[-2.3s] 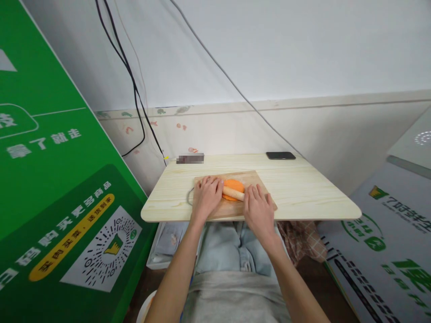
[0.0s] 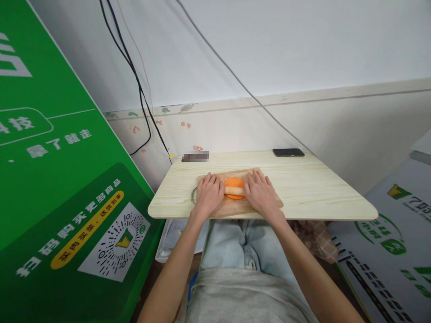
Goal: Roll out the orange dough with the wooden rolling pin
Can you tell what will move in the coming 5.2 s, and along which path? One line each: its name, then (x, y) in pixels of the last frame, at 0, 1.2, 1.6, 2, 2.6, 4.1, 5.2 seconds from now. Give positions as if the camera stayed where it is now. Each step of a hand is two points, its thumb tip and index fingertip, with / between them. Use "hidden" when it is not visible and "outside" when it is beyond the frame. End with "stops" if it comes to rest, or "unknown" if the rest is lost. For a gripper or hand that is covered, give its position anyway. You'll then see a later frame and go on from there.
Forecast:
wooden rolling pin: (234, 190) (236, 181) (233, 184) (233, 183) (236, 180) (237, 188) (244, 166)
left hand: (222, 182)/(222, 180) (225, 167)/(222, 161) (225, 171)/(223, 165) (225, 172)/(224, 165) (227, 169)/(226, 163) (230, 181)/(228, 171) (242, 194)/(230, 169)
right hand: (247, 181)/(249, 173) (244, 166)/(247, 163) (241, 172)/(243, 166) (242, 171)/(244, 168) (244, 165)/(246, 165) (244, 179)/(242, 178) (251, 174)/(250, 168)

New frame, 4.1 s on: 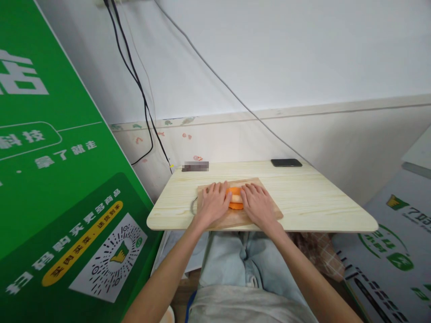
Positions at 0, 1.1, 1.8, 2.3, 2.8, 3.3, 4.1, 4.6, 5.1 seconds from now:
wooden rolling pin: (236, 198) (243, 177) stops
orange dough: (236, 197) (236, 196) (234, 196) (231, 194) (228, 191) (227, 192) (239, 201) stops
left hand: (229, 192)/(228, 182) (242, 205)/(229, 179) (239, 203)/(225, 177) (238, 201)/(221, 178) (233, 198)/(219, 179) (232, 199)/(218, 180) (238, 212)/(238, 185) (231, 209)/(234, 183) (241, 210)/(233, 183)
right hand: (243, 190)/(241, 188) (250, 184)/(249, 178) stops

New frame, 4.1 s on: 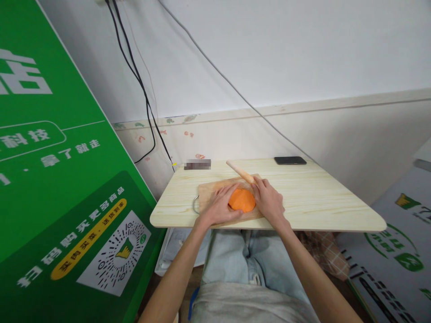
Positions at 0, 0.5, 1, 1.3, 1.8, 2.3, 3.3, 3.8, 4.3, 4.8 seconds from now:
wooden rolling pin: (245, 176) (245, 176) (245, 176) (244, 177) (248, 179) (240, 185) (241, 190) (241, 184) (242, 192) (241, 184)
left hand: (241, 211)/(240, 183) (234, 207)/(237, 181) (244, 208)/(236, 182) (239, 207)/(236, 182) (241, 205)/(240, 182) (226, 183)/(225, 172) (227, 182)/(228, 172) (228, 175)/(228, 169) (230, 186)/(229, 178) (229, 174)/(227, 169)
right hand: (253, 184)/(253, 178) (253, 184)/(253, 178) (254, 185)/(253, 179) (253, 185)/(252, 179) (256, 189)/(257, 182) (253, 193)/(249, 185) (249, 182)/(245, 175) (250, 171)/(249, 168) (254, 185)/(253, 177) (249, 170)/(250, 170)

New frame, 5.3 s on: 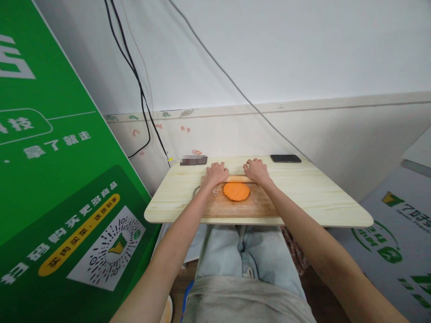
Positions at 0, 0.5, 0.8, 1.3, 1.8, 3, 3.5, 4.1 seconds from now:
wooden rolling pin: (237, 179) (239, 190) (237, 181) (238, 185) (236, 193) (236, 199) (237, 193) (237, 191)
left hand: (224, 168)/(224, 166) (228, 186)/(227, 178) (227, 173)/(226, 166) (229, 178)/(229, 175) (225, 185)/(225, 178) (223, 193)/(223, 184) (225, 186)/(224, 183) (227, 184)/(224, 181)
right hand: (246, 164)/(248, 164) (251, 182)/(250, 178) (245, 169)/(247, 170) (249, 178)/(250, 181) (247, 185)/(248, 186) (249, 197)/(248, 189) (249, 188)/(249, 184) (250, 183)/(248, 184)

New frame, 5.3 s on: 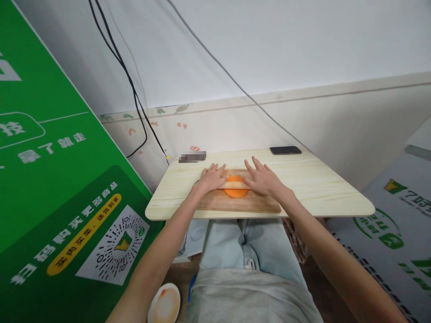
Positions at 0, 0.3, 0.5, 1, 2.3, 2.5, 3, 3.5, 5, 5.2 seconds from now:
wooden rolling pin: (235, 185) (236, 188) (236, 190) (237, 193) (235, 196) (235, 189) (235, 196) (236, 195) (235, 190) (235, 183)
left hand: (225, 176)/(225, 166) (223, 175)/(221, 167) (223, 177)/(219, 168) (222, 181)/(219, 173) (219, 186)/(220, 177) (221, 178)/(220, 169) (220, 185)/(221, 176) (221, 184)/(222, 174) (222, 179)/(223, 170) (223, 172)/(224, 165)
right hand: (243, 177)/(245, 162) (248, 178)/(250, 166) (250, 178)/(252, 167) (252, 183)/(250, 172) (250, 189)/(251, 181) (249, 178)/(249, 175) (250, 187)/(251, 179) (251, 187)/(252, 177) (250, 178)/(250, 171) (245, 168)/(246, 166)

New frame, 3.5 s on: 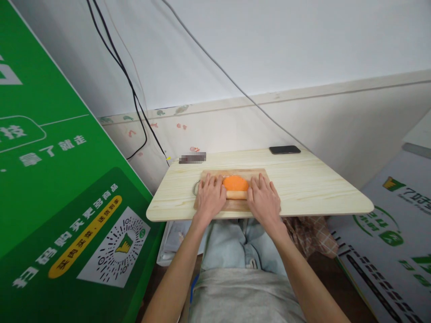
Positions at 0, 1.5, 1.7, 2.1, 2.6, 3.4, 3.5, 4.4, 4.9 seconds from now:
wooden rolling pin: (236, 195) (236, 190) (235, 182) (236, 190) (236, 189) (234, 188) (234, 187) (234, 177) (235, 174)
left hand: (221, 184)/(222, 174) (222, 179)/(223, 170) (223, 172)/(224, 165) (222, 179)/(225, 174) (225, 178)/(226, 172) (226, 178)/(226, 171) (227, 175)/(227, 169) (227, 160)/(224, 161) (226, 156)/(224, 158)
right hand: (251, 186)/(252, 177) (250, 178)/(250, 170) (245, 167)/(246, 166) (248, 180)/(248, 171) (247, 180)/(248, 169) (245, 181)/(246, 173) (245, 179)/(246, 172) (242, 165)/(245, 166) (245, 161)/(245, 163)

